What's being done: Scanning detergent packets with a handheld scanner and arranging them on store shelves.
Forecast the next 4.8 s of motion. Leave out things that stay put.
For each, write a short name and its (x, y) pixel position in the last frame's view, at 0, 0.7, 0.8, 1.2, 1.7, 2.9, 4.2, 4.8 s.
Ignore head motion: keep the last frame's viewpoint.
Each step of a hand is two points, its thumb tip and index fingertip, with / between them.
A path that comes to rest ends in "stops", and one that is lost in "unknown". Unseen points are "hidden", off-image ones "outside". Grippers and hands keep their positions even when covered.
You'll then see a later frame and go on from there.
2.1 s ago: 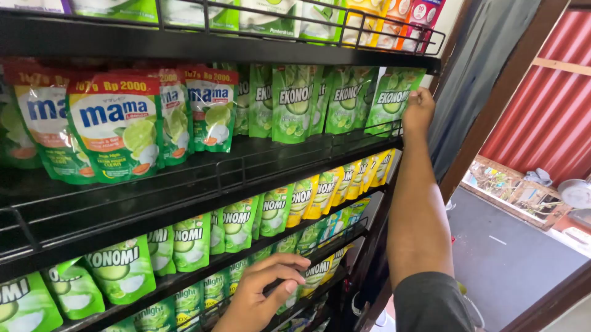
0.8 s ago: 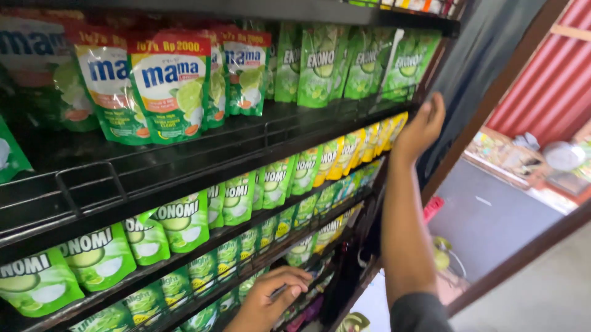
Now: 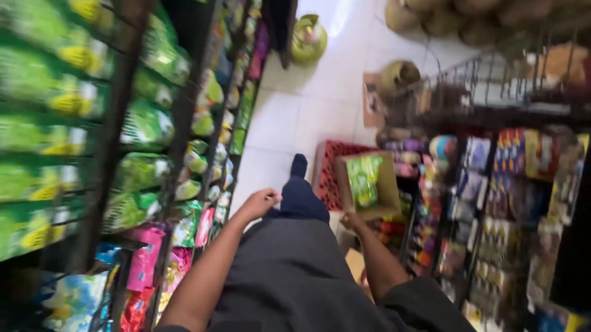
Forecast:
green Ekonomi detergent pouch: hidden hidden hidden hidden (366, 191) (259, 322) outside outside
left hand: (280, 198)/(279, 198) (301, 213)/(302, 217) (306, 221)/(306, 224) (302, 229)/(300, 231) (308, 234)/(306, 236) outside/(267, 311) outside outside
right hand: (338, 222)/(341, 221) (363, 196)/(363, 196) (362, 197)/(365, 195) (370, 189)/(369, 187) (374, 188)/(375, 185) outside outside outside

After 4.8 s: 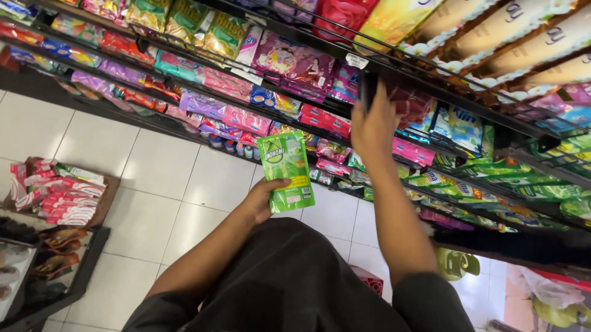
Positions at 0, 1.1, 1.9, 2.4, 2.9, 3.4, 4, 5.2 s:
green Ekonomi detergent pouch: (286, 171) (276, 151) (280, 155) (272, 148) (259, 153) (345, 201) (422, 251) outside
black handheld barcode scanner: (368, 89) (342, 205) (345, 205) (362, 98) (354, 83) (354, 83) (354, 83) hidden
left hand: (287, 181)/(296, 171) (280, 171)/(287, 153) (285, 176)/(290, 157) (276, 168)/(281, 149) (263, 168)/(269, 154) (323, 208)/(328, 187) (433, 235)/(428, 241) outside
right hand: (358, 102)/(380, 82) (339, 223)/(339, 220) (342, 221)/(343, 219) (351, 125)/(373, 94) (335, 105)/(349, 91) (325, 213)/(334, 199) (414, 254)/(403, 243) outside

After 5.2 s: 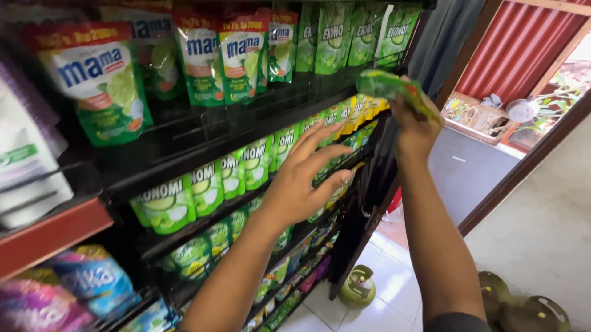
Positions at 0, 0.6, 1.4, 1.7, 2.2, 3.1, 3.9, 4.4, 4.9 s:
green Ekonomi detergent pouch: (397, 92) (381, 32) (376, 36) (378, 38) (380, 36) (382, 37) hidden hidden hidden
left hand: (350, 177)/(350, 152) (376, 118)/(376, 102) (365, 81)/(354, 60) (365, 82)/(355, 60) (365, 81)/(356, 61) (365, 84)/(356, 61) outside outside outside
right hand: (398, 98)/(406, 84) (379, 40)/(381, 30) (382, 32)/(385, 34) (387, 37)/(387, 40) (390, 42)/(390, 41) (400, 48)/(401, 50) outside outside outside

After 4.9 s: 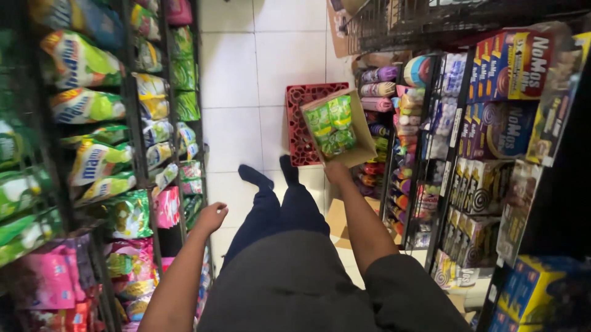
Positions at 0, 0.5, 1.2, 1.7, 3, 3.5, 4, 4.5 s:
green Ekonomi detergent pouch: hidden hidden (330, 132) (338, 146) outside outside outside outside
left hand: (227, 208)/(225, 205) (283, 183)/(281, 178) (284, 199)/(282, 196) (284, 210)/(282, 203) outside outside outside outside
right hand: (324, 168)/(327, 168) (333, 119)/(338, 112) (340, 133)/(347, 131) (333, 168)/(338, 157) outside outside outside outside

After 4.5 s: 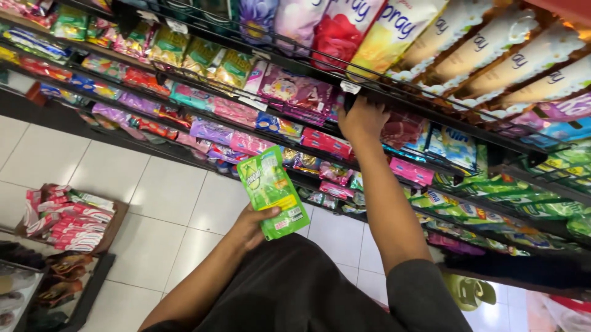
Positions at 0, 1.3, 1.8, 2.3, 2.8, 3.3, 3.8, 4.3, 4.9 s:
green Ekonomi detergent pouch: (272, 193) (247, 150) (250, 152) (249, 155) (268, 156) (343, 231) (392, 261) (453, 279) (510, 264)
black handheld barcode scanner: (350, 101) (297, 200) (304, 198) (358, 113) (353, 110) (353, 110) (353, 110) hidden hidden
left hand: (277, 210)/(281, 192) (249, 156)/(253, 146) (253, 159)/(258, 150) (252, 160)/(256, 148) (270, 171)/(272, 154) (315, 220)/(328, 193) (366, 275)/(382, 266) (420, 291)/(440, 278) (481, 272)/(501, 256)
right hand: (337, 108)/(364, 90) (290, 219)/(294, 207) (299, 218)/(302, 208) (346, 121)/(362, 112) (289, 187)/(300, 157) (335, 234)/(337, 226) (386, 267)/(383, 258) (435, 299)/(441, 288) (479, 279)/(500, 270)

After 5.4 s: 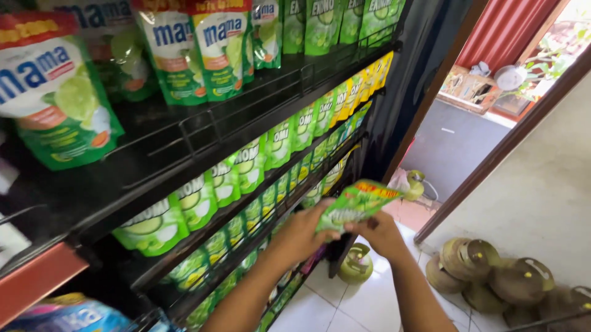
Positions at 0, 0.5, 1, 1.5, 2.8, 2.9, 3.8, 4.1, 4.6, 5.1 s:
green Ekonomi detergent pouch: (356, 206) (408, 33) (339, 12) (342, 12) (359, 9) (359, 10) hidden hidden hidden hidden
left hand: (339, 238)/(331, 200) (370, 74)/(361, 38) (339, 75)/(327, 44) (340, 74)/(326, 45) (339, 73)/(324, 46) (338, 74)/(324, 47) (311, 303)/(330, 286) outside outside outside
right hand: (349, 227)/(351, 217) (389, 44)/(401, 27) (351, 10)/(353, 20) (354, 17)/(359, 23) (372, 20)/(382, 11) (372, 21)/(381, 11) outside outside outside outside

